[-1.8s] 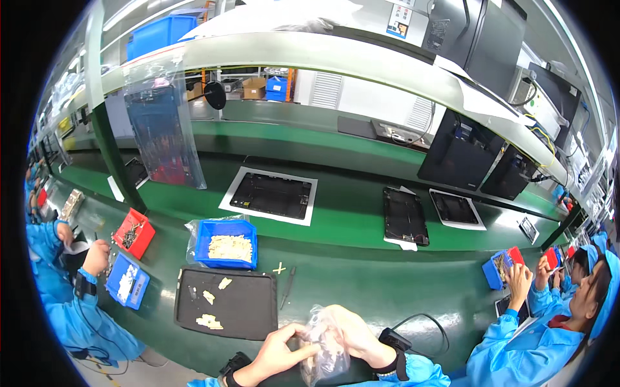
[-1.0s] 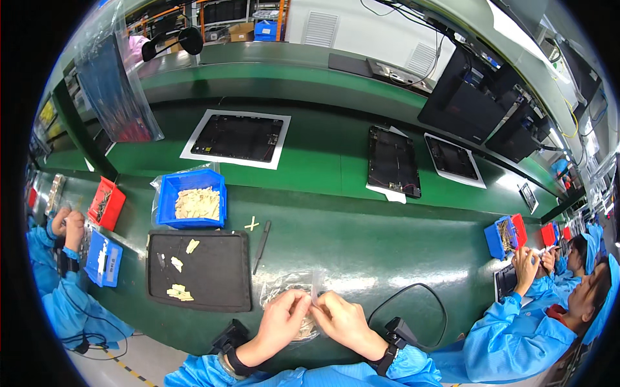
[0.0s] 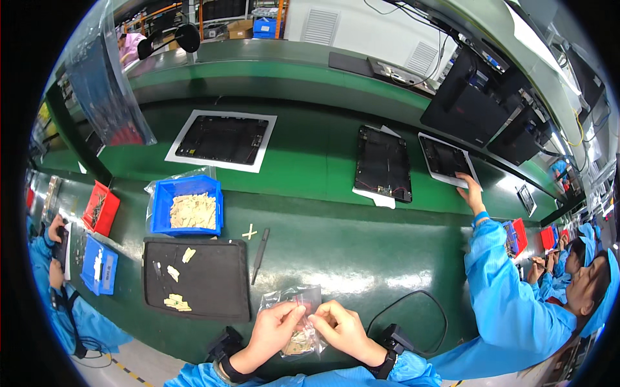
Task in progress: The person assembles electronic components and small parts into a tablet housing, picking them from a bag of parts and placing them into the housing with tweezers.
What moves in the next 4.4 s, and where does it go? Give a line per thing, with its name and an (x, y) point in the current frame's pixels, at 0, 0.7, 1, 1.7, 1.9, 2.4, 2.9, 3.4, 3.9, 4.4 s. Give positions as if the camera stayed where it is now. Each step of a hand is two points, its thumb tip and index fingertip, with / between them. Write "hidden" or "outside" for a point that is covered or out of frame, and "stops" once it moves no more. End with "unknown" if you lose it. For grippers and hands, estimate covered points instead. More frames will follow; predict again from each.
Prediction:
clear plastic bag of small parts: (294, 322) (296, 322) (295, 323) (289, 318) (292, 319) (309, 326) (317, 321) (342, 345) (197, 312) (162, 269)
black tablet housing: (383, 164) (383, 164) (383, 164) (383, 164) (383, 164) (383, 164) (383, 164) (383, 164) (383, 164) (322, 150)
white protective sheet: (379, 199) (379, 199) (379, 199) (379, 199) (379, 199) (379, 199) (379, 199) (379, 199) (379, 199) (311, 186)
left hand: (302, 312)/(305, 310) (306, 313)/(310, 312) (307, 315)/(306, 319) (316, 324)/(306, 322) (315, 320)/(308, 320) (305, 330)/(306, 345) (280, 340)/(286, 339) (314, 348)/(307, 332) (157, 313)/(154, 284) (130, 276)/(117, 264)
right hand: (310, 318)/(318, 316) (313, 317)/(316, 314) (316, 319)/(318, 316) (318, 320)/(321, 318) (317, 324)/(321, 321) (348, 306)/(355, 301) (370, 307)/(379, 301) (366, 363)/(361, 357) (264, 367)/(243, 350) (351, 170)/(364, 176)

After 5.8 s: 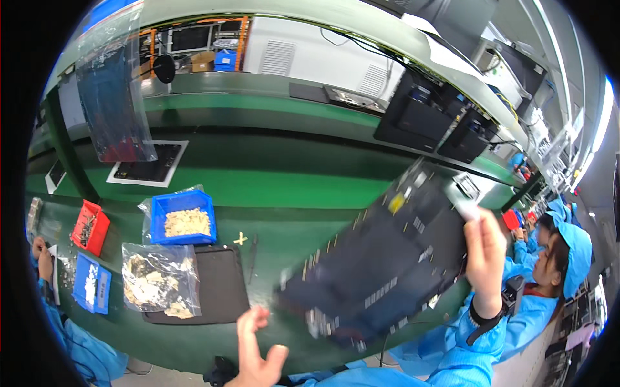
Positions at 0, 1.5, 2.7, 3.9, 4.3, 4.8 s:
clear plastic bag of small parts: (160, 280) (160, 280) (160, 280) (150, 272) (151, 279) (138, 267)
black tablet housing: (373, 261) (355, 343) (336, 310) (286, 310) stops
white protective sheet: (463, 205) (331, 297) (332, 269) (323, 271) stops
small flex cable component: hidden hidden hidden (191, 307) (223, 293) (225, 276)
left hand: (290, 344)/(265, 307) (297, 334)/(297, 311) (300, 346)/(300, 332) (153, 288)/(154, 287) (164, 299)/(164, 292) (222, 290)/(218, 278)
right hand: (462, 224)/(460, 211) (362, 294)/(324, 279) (336, 284)/(332, 274) (195, 308)/(191, 296) (218, 289)/(222, 285) (226, 270)/(220, 273)

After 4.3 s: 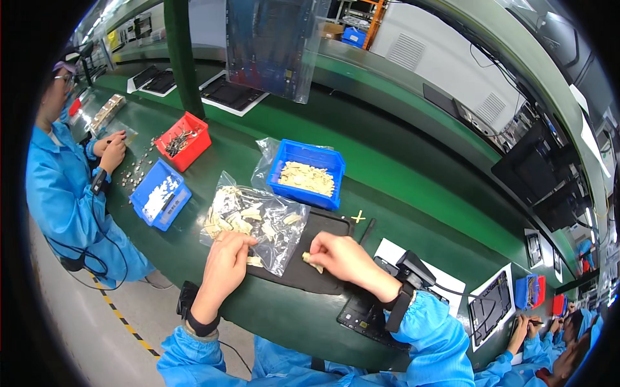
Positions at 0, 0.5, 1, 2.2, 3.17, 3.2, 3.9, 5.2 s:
small flex cable component: (313, 261) (330, 247) (351, 244) (337, 228) (337, 202) (339, 203) (333, 233) (316, 233)
left hand: (246, 244)/(249, 236) (322, 260)/(324, 246) (322, 249)/(327, 236) (321, 237)/(331, 223) (318, 191)/(318, 180) (328, 202)/(327, 190) (321, 241)/(328, 231) (303, 251)/(313, 238)
right hand: (311, 256)/(315, 252) (333, 241)/(323, 241) (352, 245)/(349, 249) (342, 236)/(343, 230) (344, 204)/(344, 202) (343, 206)/(343, 204) (342, 232)/(333, 241) (326, 237)/(321, 246)

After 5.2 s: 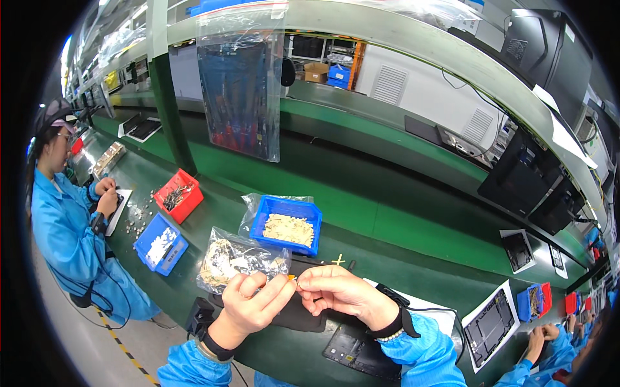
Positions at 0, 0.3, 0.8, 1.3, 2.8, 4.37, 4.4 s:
black tablet housing: (370, 346) (370, 346) (370, 346) (370, 346) (388, 337) (372, 360) (372, 360)
small flex cable component: (293, 279) (291, 280) (255, 271) (329, 319) (411, 288) (368, 336) (367, 337)
left hand: (283, 294)/(289, 283) (281, 297)/(287, 284) (254, 275)/(251, 270) (327, 322)/(317, 297) (363, 376)/(371, 367) (331, 343)/(338, 330) (335, 349)/(342, 335)
right hand: (301, 281)/(298, 289) (300, 284)/(296, 290) (296, 275)/(295, 279) (355, 308)/(353, 301) (417, 293)/(420, 292) (372, 335)/(371, 336) (372, 337)/(371, 338)

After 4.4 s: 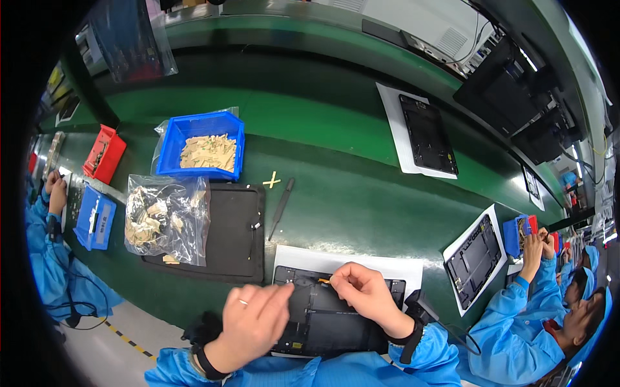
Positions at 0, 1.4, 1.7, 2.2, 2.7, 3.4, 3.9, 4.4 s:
small flex cable component: (325, 281) (306, 275) (305, 275) (306, 276) (306, 275) (311, 277) (309, 276) (305, 279)
left hand: (284, 301)/(288, 284) (286, 304)/(294, 284) (285, 304)/(293, 283) (284, 301)/(296, 283) (287, 301)/(299, 282) (287, 306)/(302, 278) (285, 304)/(295, 277) (282, 308)/(284, 292)
right hand: (330, 280)/(330, 280) (318, 277)/(321, 279) (317, 277)/(321, 280) (316, 278)/(321, 281) (314, 278)/(321, 279) (325, 272)/(334, 270) (321, 277)/(321, 271) (320, 283)/(316, 272)

